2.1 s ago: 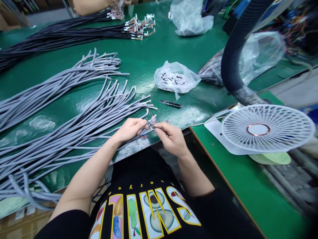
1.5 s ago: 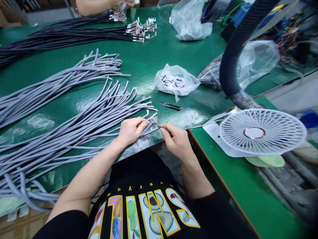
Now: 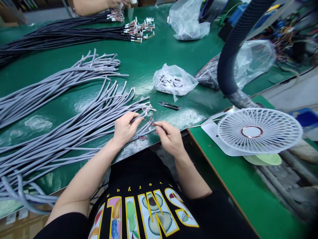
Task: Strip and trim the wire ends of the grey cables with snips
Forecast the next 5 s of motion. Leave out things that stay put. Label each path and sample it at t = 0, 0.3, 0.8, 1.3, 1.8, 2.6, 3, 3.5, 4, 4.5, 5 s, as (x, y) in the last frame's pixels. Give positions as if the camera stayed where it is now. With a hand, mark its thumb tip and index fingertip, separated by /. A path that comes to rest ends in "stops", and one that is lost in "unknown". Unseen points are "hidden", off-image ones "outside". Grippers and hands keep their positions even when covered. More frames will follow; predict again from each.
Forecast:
grey cable with stripped end: (139, 118) (138, 114) (137, 114) (141, 117) (142, 118) (143, 119) (142, 119) (146, 125) (146, 126) (148, 128) (148, 129)
thin black pick tool: (153, 123) (149, 119) (147, 117) (152, 118) (151, 120) (152, 117) (174, 104) (161, 123) (159, 124) (159, 126) hidden
left hand: (142, 118)/(141, 119) (138, 115)/(139, 123) (138, 113)/(137, 124) (141, 117)/(140, 127) (142, 118)/(142, 124) (144, 120)/(142, 125) (144, 121)/(144, 125) (148, 126)/(146, 128) (148, 127)/(146, 128) (149, 129)/(152, 127) (148, 131)/(149, 128)
right hand: (157, 127)/(151, 126) (151, 121)/(146, 119) (149, 120)/(144, 118) (157, 118)/(152, 120) (156, 126)/(149, 121) (153, 119)/(149, 118) (172, 104)/(170, 105) (164, 125)/(159, 124) (162, 126)/(157, 126) (161, 126)/(157, 128) (159, 129)/(156, 131)

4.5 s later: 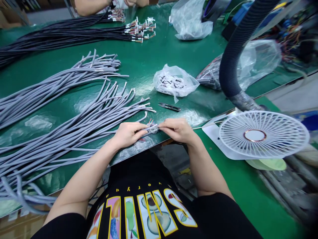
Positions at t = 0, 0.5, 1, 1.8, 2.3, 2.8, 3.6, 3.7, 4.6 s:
grey cable with stripped end: (147, 130) (146, 131) (148, 130) (147, 127) (142, 123) (141, 127) (137, 117) (138, 119) (140, 121)
thin black pick tool: (158, 127) hidden hidden (157, 131) (154, 127) (159, 124) (168, 118) (167, 118) (161, 116)
left hand: (148, 131)/(151, 129) (147, 133)/(148, 130) (147, 131)/(151, 131) (146, 129)/(152, 121) (144, 125)/(147, 114) (144, 131)/(143, 104) (135, 119)/(139, 107) (137, 121)/(140, 106) (141, 123)/(141, 121)
right hand: (160, 128)/(156, 130) (158, 131)/(155, 133) (157, 132)/(156, 133) (153, 129)/(149, 127) (147, 125)/(145, 126) (145, 131)/(141, 125) (151, 121)/(149, 114) (143, 124)/(141, 113) (166, 109)/(163, 105)

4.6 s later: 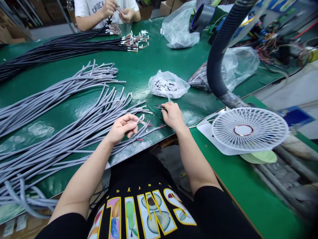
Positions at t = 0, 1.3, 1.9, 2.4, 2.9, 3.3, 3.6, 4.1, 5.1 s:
black snips: (161, 108) (154, 131) (152, 128) (150, 120) (160, 126) (153, 131) (152, 130) (148, 128) (153, 128)
grey cable with stripped end: (138, 121) (142, 126) (141, 125) (138, 123) (139, 125) (140, 126) (140, 125) (138, 123) (145, 134)
left hand: (138, 123)/(138, 122) (145, 126)/(144, 129) (143, 124)/(144, 129) (141, 123)/(142, 128) (143, 124)/(142, 131) (143, 123)/(140, 130) (144, 124)/(141, 129) (141, 121)/(142, 127) (148, 137)/(144, 143)
right hand: (162, 110)/(159, 107) (152, 133)/(147, 133) (149, 129)/(147, 130) (153, 119)/(151, 122) (156, 124)/(152, 126) (150, 129)/(146, 133) (150, 128)/(146, 132) (145, 125)/(142, 128) (150, 132)/(151, 135)

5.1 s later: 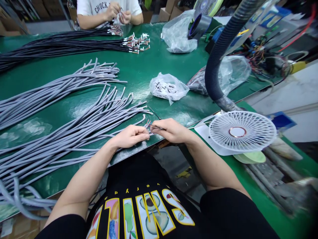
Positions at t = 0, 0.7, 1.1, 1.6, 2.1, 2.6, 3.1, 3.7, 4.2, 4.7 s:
black snips: (156, 127) (162, 128) (158, 124) (161, 119) (155, 111) (155, 118) (157, 130) hidden hidden hidden
grey cable with stripped end: (147, 133) (146, 126) (147, 130) (141, 121) (144, 126) (144, 126) (144, 133) (144, 136) stops
left hand: (151, 136)/(146, 142) (148, 125)/(145, 130) (151, 135)/(148, 135) (145, 122)/(143, 116) (145, 130)/(144, 130) (148, 128)/(143, 130) (149, 132)/(143, 132) (149, 132)/(144, 133) stops
right hand: (153, 131)/(153, 134) (156, 127)/(150, 123) (150, 127)/(150, 130) (147, 120)/(148, 123) (144, 114)/(147, 118) (145, 121)/(146, 122) (158, 124)/(154, 134) (153, 135)/(150, 142) (152, 134)/(154, 142) (149, 139)/(154, 144)

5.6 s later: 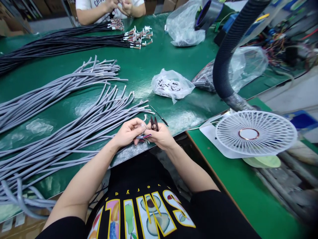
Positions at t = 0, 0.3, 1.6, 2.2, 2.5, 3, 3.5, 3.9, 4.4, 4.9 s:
black snips: (155, 125) (176, 86) (157, 120) (156, 118) (153, 118) (153, 120) (146, 119) (149, 130) (147, 134) (147, 135)
grey cable with stripped end: (142, 135) (142, 130) (140, 127) (141, 127) (140, 127) (142, 132) (139, 132) (140, 133) (138, 135) (138, 136)
left hand: (147, 127)/(145, 128) (147, 128)/(147, 125) (146, 125)/(139, 126) (144, 125)/(140, 123) (141, 124)/(141, 128) (147, 134)/(140, 132) (142, 133)/(143, 128) (144, 135)/(144, 130) (146, 140)/(144, 136) (139, 132)/(142, 122)
right hand: (144, 131)/(148, 133) (172, 92)/(172, 92) (144, 121)/(145, 121) (145, 121)/(145, 120) (144, 122)/(143, 122) (144, 124)/(145, 124) (139, 123)/(140, 125) (147, 133)/(147, 130) (142, 138)/(142, 134) (141, 140)/(141, 135)

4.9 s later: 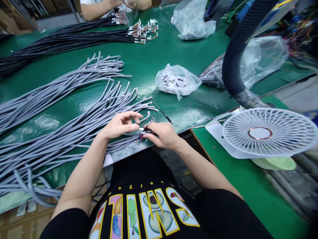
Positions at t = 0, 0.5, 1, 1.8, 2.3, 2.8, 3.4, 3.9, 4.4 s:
black snips: (149, 131) (150, 131) (150, 130) (151, 129) (157, 126) (185, 82) (166, 115) (160, 116) (169, 100)
grey cable with stripped end: (140, 132) (142, 130) (141, 130) (141, 129) (142, 131) (146, 122) (146, 123) (142, 120) (146, 125)
left hand: (141, 128)/(144, 118) (149, 124)/(145, 125) (148, 120)/(143, 122) (149, 119)/(144, 121) (144, 111)/(140, 115) (149, 122)/(146, 121) (149, 125)/(145, 125) (147, 121)/(142, 120) (150, 129)/(146, 128)
right hand: (143, 136)/(143, 131) (143, 136)/(144, 132) (142, 134)/(143, 129) (143, 132)/(144, 129) (145, 130)/(147, 123) (175, 82)/(178, 84) (153, 117)/(153, 121) (144, 120)/(146, 114) (158, 102)/(159, 105)

